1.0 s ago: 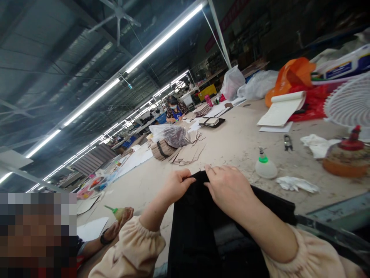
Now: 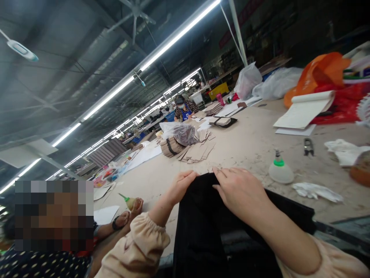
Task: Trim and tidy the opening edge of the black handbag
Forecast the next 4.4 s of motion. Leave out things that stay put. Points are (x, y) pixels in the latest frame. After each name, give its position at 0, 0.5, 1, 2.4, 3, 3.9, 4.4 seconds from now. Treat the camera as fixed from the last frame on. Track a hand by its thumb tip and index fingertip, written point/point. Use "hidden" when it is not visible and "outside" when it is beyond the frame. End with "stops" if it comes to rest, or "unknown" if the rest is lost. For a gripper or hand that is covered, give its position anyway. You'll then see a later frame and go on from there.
black handbag: (228, 230) (225, 226) (222, 224) (231, 226) (226, 227) (229, 222) (227, 225)
left hand: (197, 172)/(201, 180) (201, 181)/(200, 182) (194, 183)/(198, 183) (197, 183)/(196, 185) (195, 189)/(194, 184) (194, 183)/(197, 185) (201, 178)/(202, 182)

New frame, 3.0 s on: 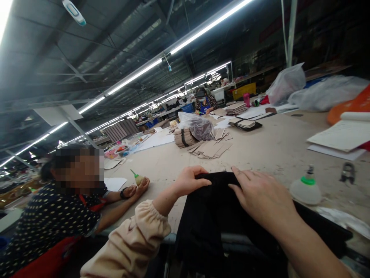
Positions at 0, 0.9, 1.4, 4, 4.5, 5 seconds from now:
black handbag: (237, 227) (242, 223) (239, 225) hidden outside (235, 215)
left hand: (210, 183)/(209, 178) (210, 177)/(213, 180) (219, 174)/(218, 179) unknown

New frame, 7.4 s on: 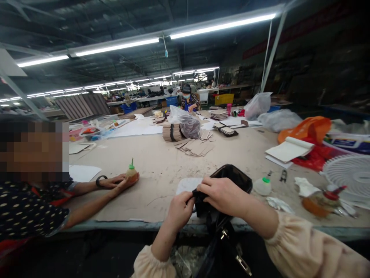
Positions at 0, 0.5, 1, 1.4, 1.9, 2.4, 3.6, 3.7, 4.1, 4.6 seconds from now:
black handbag: (223, 197) (225, 206) (225, 204) (233, 222) (233, 220) (233, 220) (219, 206) (217, 206) (218, 207) (216, 201)
left hand: (194, 199)/(197, 202) (192, 200)/(196, 202) (205, 194)/(206, 190) (213, 212)/(212, 192) (237, 200)/(240, 202) (228, 192)/(232, 197) (168, 211)/(167, 205) (162, 217)/(161, 207) (194, 203)/(187, 188) (194, 196)/(192, 190)
right hand: (207, 198)/(203, 194) (299, 172)/(304, 192) (317, 222)/(310, 208) (270, 201)/(255, 192) (243, 210)/(231, 203) (238, 204)/(228, 202) (208, 191)/(206, 186) (206, 189)/(206, 185) (206, 188)/(205, 183) (201, 191)/(203, 193)

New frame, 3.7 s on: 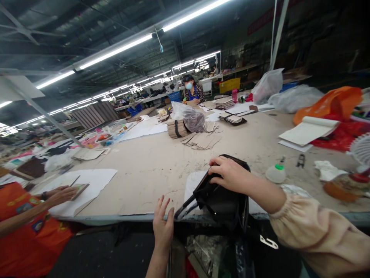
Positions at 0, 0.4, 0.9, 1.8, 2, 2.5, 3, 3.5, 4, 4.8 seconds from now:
left hand: (172, 209)/(170, 201) (200, 195)/(192, 181) (200, 189)/(198, 183) (201, 187)/(200, 180) (202, 187)/(202, 182) (201, 188)/(200, 181) (202, 188)/(201, 181) (201, 186)/(201, 180) (208, 192)/(204, 182) (199, 184)/(200, 179)
right hand: (211, 180)/(210, 177) (210, 180)/(209, 176) (206, 184)/(209, 185) (207, 187)/(196, 187) (206, 186)/(200, 186) (207, 190)/(199, 192) (205, 184)/(199, 185) (201, 188)/(194, 188) (204, 187)/(202, 187) (201, 180)/(204, 183)

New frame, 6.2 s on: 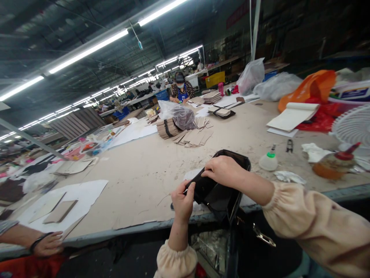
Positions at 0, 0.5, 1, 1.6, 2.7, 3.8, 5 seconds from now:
left hand: (193, 184)/(194, 182) (196, 182)/(196, 177) (196, 179)/(197, 179) (197, 179)/(199, 181) (197, 172)/(200, 176) (196, 171)/(199, 175) (205, 167)/(205, 171)
right hand: (203, 172)/(208, 174) (203, 172)/(208, 172) (203, 170)/(209, 171) (205, 170)/(205, 162) (211, 166)/(208, 160) (211, 167)/(208, 158) (215, 164)/(211, 158)

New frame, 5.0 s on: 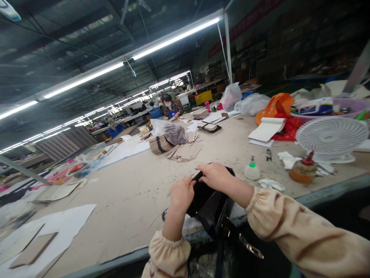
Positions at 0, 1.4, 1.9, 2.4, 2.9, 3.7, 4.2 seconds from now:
left hand: (193, 181)/(194, 185) (197, 176)/(197, 181) (198, 177)/(197, 181) (202, 175)/(202, 175) (203, 173)/(203, 177) (207, 172)/(207, 171) (207, 172)/(206, 176)
right hand: (201, 178)/(198, 172) (207, 172)/(209, 172) (207, 170)/(209, 171) (207, 169)/(209, 171) (212, 168)/(212, 167) (212, 166)/(214, 168) (216, 166)/(216, 166)

